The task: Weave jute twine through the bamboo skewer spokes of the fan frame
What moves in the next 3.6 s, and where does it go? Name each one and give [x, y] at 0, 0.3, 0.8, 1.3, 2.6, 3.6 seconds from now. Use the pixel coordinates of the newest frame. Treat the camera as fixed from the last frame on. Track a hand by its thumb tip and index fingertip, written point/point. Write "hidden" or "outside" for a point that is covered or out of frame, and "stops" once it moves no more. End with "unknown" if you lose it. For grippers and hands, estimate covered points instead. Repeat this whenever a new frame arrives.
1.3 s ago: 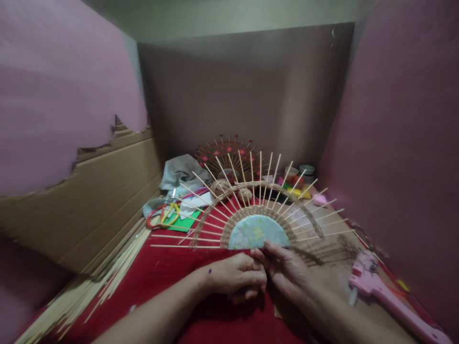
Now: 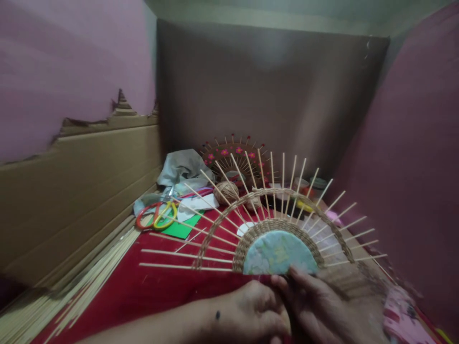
bamboo skewer fan frame with blue semicircle base: [276, 220] [303, 193] [312, 192] [314, 193] [319, 189] [299, 202]
jute twine strand: hidden [273, 263] [277, 261] [269, 234] hidden hidden
left hand: [287, 332]/[283, 341] outside [280, 284]/[268, 301] [281, 266]/[277, 265] [257, 192]/[250, 192] [224, 164]/[221, 165]
right hand: [283, 266]/[285, 270] [317, 243]/[324, 241] [323, 232]/[331, 234] [321, 237]/[329, 237] [335, 238]/[328, 233] [315, 250]/[318, 250]

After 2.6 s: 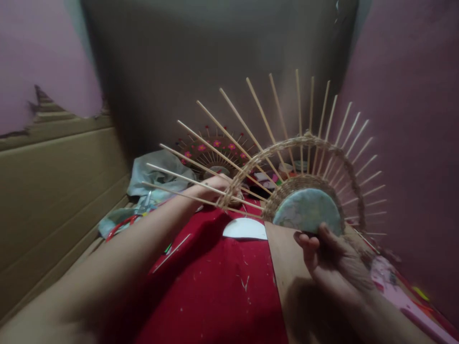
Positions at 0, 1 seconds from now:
bamboo skewer fan frame with blue semicircle base: [300, 178] [280, 195]
left hand: [239, 189]/[232, 191] [192, 167]/[190, 168]
right hand: [319, 230]/[313, 223] [300, 246]/[304, 243]

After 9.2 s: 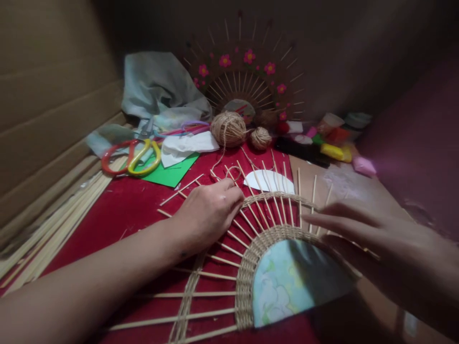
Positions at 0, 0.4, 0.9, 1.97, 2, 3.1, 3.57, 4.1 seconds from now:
bamboo skewer fan frame with blue semicircle base: [277, 233] [267, 236] stops
jute twine strand: [232, 171] [231, 170] [232, 171] [231, 172] [231, 172] [222, 181] stops
left hand: [243, 201]/[241, 204] [246, 201]/[239, 207] [245, 203]/[239, 208] [240, 204]/[236, 208] [239, 204]/[236, 208] [215, 174]/[217, 179] stops
right hand: [333, 244]/[307, 229] [265, 211]/[253, 211] [261, 209]/[253, 211] [259, 204]/[255, 215] [259, 205]/[255, 214] [260, 209]/[250, 215] [262, 208]/[246, 212] [265, 198]/[255, 210]

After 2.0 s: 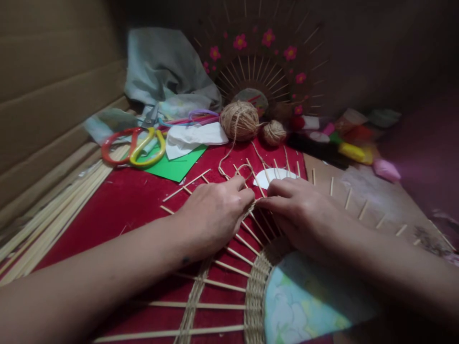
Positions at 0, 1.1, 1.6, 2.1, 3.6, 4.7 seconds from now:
bamboo skewer fan frame with blue semicircle base: [280, 244] [278, 245] [278, 245] [279, 243] [281, 246] [286, 225]
jute twine strand: [242, 168] [230, 177] [229, 176] [229, 176] [228, 170] [233, 198]
left hand: [250, 205]/[245, 208] [223, 170]/[225, 175] [223, 167]/[222, 171] [221, 167]/[224, 172] [223, 162]/[226, 162] [223, 200]/[225, 207]
right hand: [272, 207]/[267, 217] [273, 212]/[260, 217] [275, 210]/[257, 214] [280, 201]/[267, 212] [244, 190]/[248, 196] [257, 177]/[264, 187]

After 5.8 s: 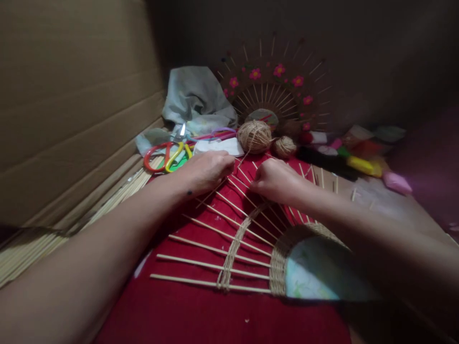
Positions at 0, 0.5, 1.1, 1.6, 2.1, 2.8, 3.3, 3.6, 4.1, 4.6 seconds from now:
bamboo skewer fan frame with blue semicircle base: [298, 229] [304, 229] [305, 227] [306, 224] [315, 220] [317, 216] [318, 218] [313, 229] [314, 229] [312, 222]
jute twine strand: [240, 180] [240, 180] [238, 186] [239, 184] [253, 187] [251, 177] [252, 175] [252, 177] [250, 177] [245, 201]
left hand: [229, 172]/[228, 176] [230, 179]/[230, 179] [223, 188]/[223, 188] [221, 193]/[229, 185] [235, 205]/[240, 203] [241, 227]/[263, 217] [240, 226]/[266, 211] [238, 226]/[259, 219] [240, 224]/[255, 222] [229, 207]/[229, 209]
right hand: [256, 185]/[258, 185] [261, 180]/[266, 188] [264, 180]/[268, 185] [268, 175]/[275, 182] [287, 160]/[292, 171] [278, 164]/[285, 172] [276, 162]/[270, 164] [273, 189]/[260, 191] [263, 205]/[256, 200] [263, 204]/[253, 188]

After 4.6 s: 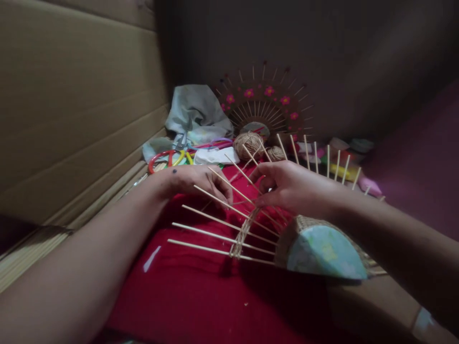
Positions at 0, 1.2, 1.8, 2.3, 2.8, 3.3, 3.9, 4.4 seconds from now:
bamboo skewer fan frame with blue semicircle base: [297, 216] [297, 202] [301, 200] [303, 193] [300, 179] [294, 186] [292, 188] [289, 196]
jute twine strand: [242, 202] [237, 175] [239, 179] [250, 172] [262, 164] [250, 169] [237, 174] [223, 161]
left hand: [228, 207]/[228, 209] [210, 174]/[213, 171] [221, 193]/[224, 193] unknown
right hand: [258, 203]/[249, 189] [258, 186]/[256, 181] [260, 173]/[260, 178] [266, 164]/[268, 167] [274, 154]/[272, 155] [262, 163]/[251, 162] [260, 175]/[246, 174] [255, 181]/[238, 173]

